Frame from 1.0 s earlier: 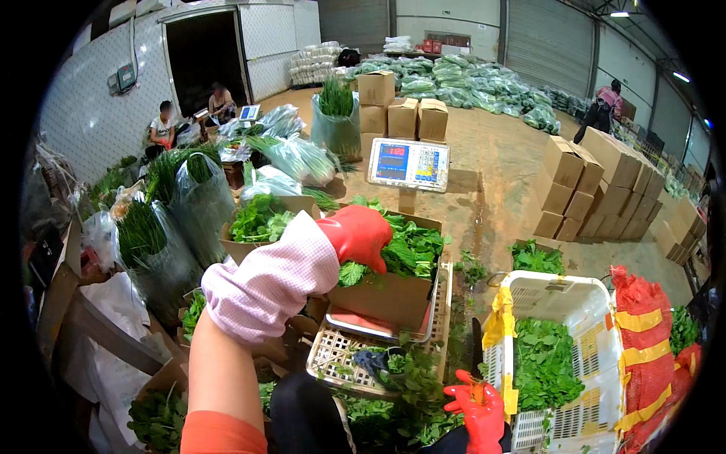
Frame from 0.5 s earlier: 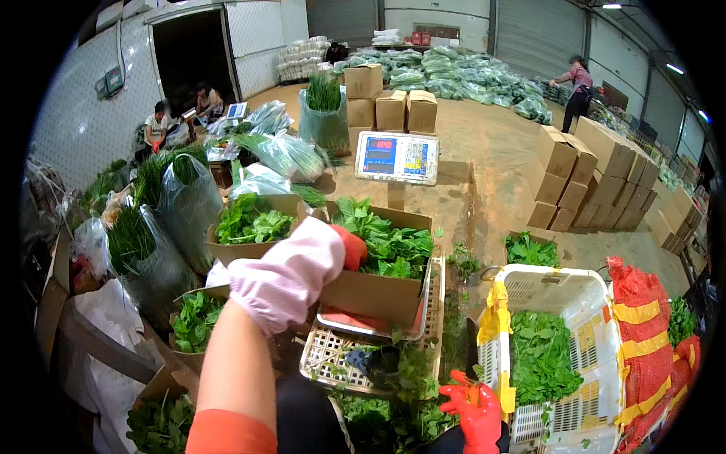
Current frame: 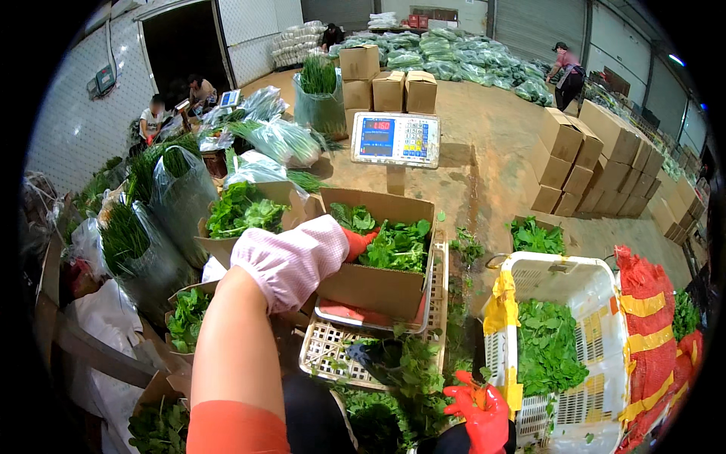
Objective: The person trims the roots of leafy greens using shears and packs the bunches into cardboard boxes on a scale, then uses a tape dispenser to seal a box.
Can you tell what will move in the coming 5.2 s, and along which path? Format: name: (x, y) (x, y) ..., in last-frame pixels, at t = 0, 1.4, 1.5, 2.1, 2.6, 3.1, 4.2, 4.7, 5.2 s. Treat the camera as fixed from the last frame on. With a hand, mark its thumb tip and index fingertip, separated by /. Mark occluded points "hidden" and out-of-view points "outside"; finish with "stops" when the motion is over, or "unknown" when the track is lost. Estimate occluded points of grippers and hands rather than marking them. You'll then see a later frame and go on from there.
dark tape dispenser with tape roll: (377, 358) hidden hidden (386, 359) (443, 365) (427, 368) (443, 399) (436, 400) (415, 384)
orange-handled shears: (479, 395) hidden hidden hidden (427, 377) stops
left hand: (345, 260)/(379, 229) (384, 310)/(377, 281) (376, 306)/(369, 278) (347, 299)/(340, 276) (388, 356)/(398, 322) (405, 375)/(418, 344) (386, 383)/(393, 318) (360, 314)/(364, 310) (390, 379)/(393, 369)
right hand: (463, 394)/(465, 378) (409, 371)/(412, 366) (401, 364)/(406, 364) (399, 378)/(412, 375) (486, 368)/(465, 360) (473, 366)/(449, 373) (476, 378)/(459, 377) (460, 373)/(441, 376) (438, 380)/(431, 374)

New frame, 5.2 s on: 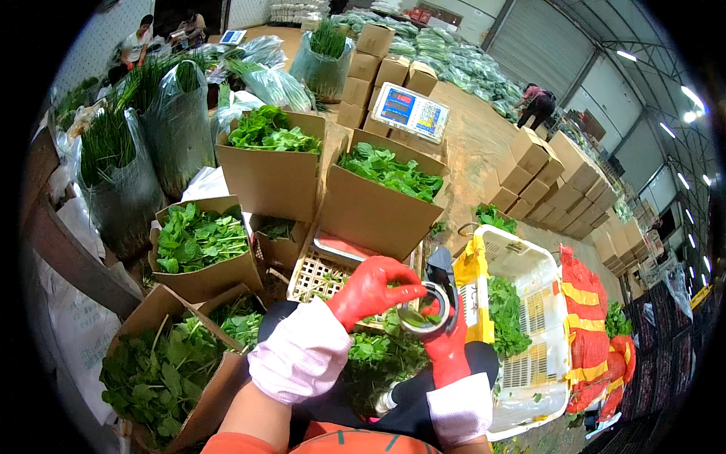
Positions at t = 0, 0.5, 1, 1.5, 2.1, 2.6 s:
dark tape dispenser with tape roll: (434, 300) (441, 299) (456, 296) (453, 278) (430, 324) (557, 347)
left hand: (420, 291)/(418, 285) (382, 288)/(382, 280) (406, 327)/(423, 312) (412, 346)/(404, 336) (376, 375)/(366, 376) (408, 248)/(391, 254)
right hand: (443, 303)/(434, 300) (469, 302)/(451, 293) (488, 295)/(470, 288) (453, 292)/(446, 293) (431, 325)/(423, 335) (565, 328)/(556, 346)

